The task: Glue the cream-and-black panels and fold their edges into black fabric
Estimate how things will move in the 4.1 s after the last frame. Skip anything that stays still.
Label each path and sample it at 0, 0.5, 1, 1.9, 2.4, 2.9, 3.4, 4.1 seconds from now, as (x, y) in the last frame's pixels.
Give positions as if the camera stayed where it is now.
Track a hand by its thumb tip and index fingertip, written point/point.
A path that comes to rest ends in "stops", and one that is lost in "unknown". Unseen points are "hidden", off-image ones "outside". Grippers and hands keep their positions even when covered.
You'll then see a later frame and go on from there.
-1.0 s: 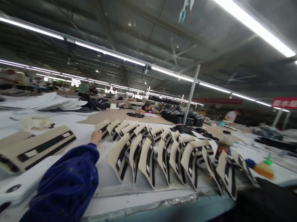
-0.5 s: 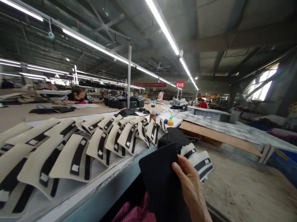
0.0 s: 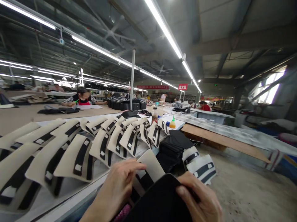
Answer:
black fabric piece: (160, 202) (154, 208) (151, 207) (147, 211) (145, 213) (145, 216) (145, 219) (141, 220)
cream panel with black stripes: (146, 173) (151, 175) (147, 177) (149, 179) (147, 179) (145, 182) (147, 183) (145, 188)
left hand: (136, 166)/(148, 170) (144, 193)/(153, 183) (135, 190)/(144, 186) (142, 183)/(143, 194) (139, 183)/(140, 195) (137, 187)/(137, 199) (137, 188)/(141, 199) (132, 187)/(134, 172)
right hand: (177, 187)/(175, 191) (164, 182)/(163, 189) (161, 188)/(161, 196) unknown

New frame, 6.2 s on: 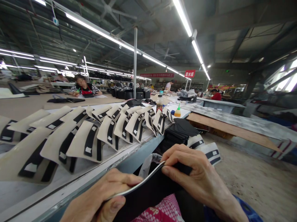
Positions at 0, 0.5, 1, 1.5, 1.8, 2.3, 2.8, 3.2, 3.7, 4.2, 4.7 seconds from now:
black fabric piece: (148, 191) (145, 183) (156, 179) (160, 191) (156, 190) (153, 192) (158, 187) (161, 186) (152, 171) (151, 168) (150, 180)
cream panel with black stripes: (148, 178) (147, 166) (157, 160) (157, 166) (156, 168) (154, 170) (158, 164) (160, 162) (153, 156) (163, 144) (160, 154)
right hand: (164, 165)/(167, 175) (162, 158)/(166, 167) (160, 160)/(165, 167) (161, 172)/(161, 173) (162, 174)/(169, 174) (161, 174)/(164, 177) (173, 165)/(180, 170) (171, 165)/(176, 170) (167, 156)/(164, 157) (159, 156)/(161, 160) (162, 160)/(165, 164)

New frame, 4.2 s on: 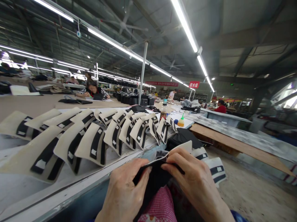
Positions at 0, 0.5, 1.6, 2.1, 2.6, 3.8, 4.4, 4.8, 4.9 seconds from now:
black fabric piece: (157, 177) (157, 188) (167, 200) (162, 191) (158, 180) (173, 202) (174, 203) (173, 199) (172, 195)
cream panel with black stripes: (169, 154) (167, 163) (161, 178) (160, 170) (159, 162) (165, 172) (165, 181) (164, 178) (163, 174)
left hand: (147, 167)/(154, 168) (146, 171)/(151, 178) unknown
right hand: (165, 165)/(166, 170) (169, 169)/(172, 174) (169, 173)/(178, 180) (168, 167)/(174, 175) (162, 162)/(166, 169) (174, 171)/(179, 174) (171, 175)/(178, 179) (166, 170)/(174, 174) (165, 168)/(173, 171)

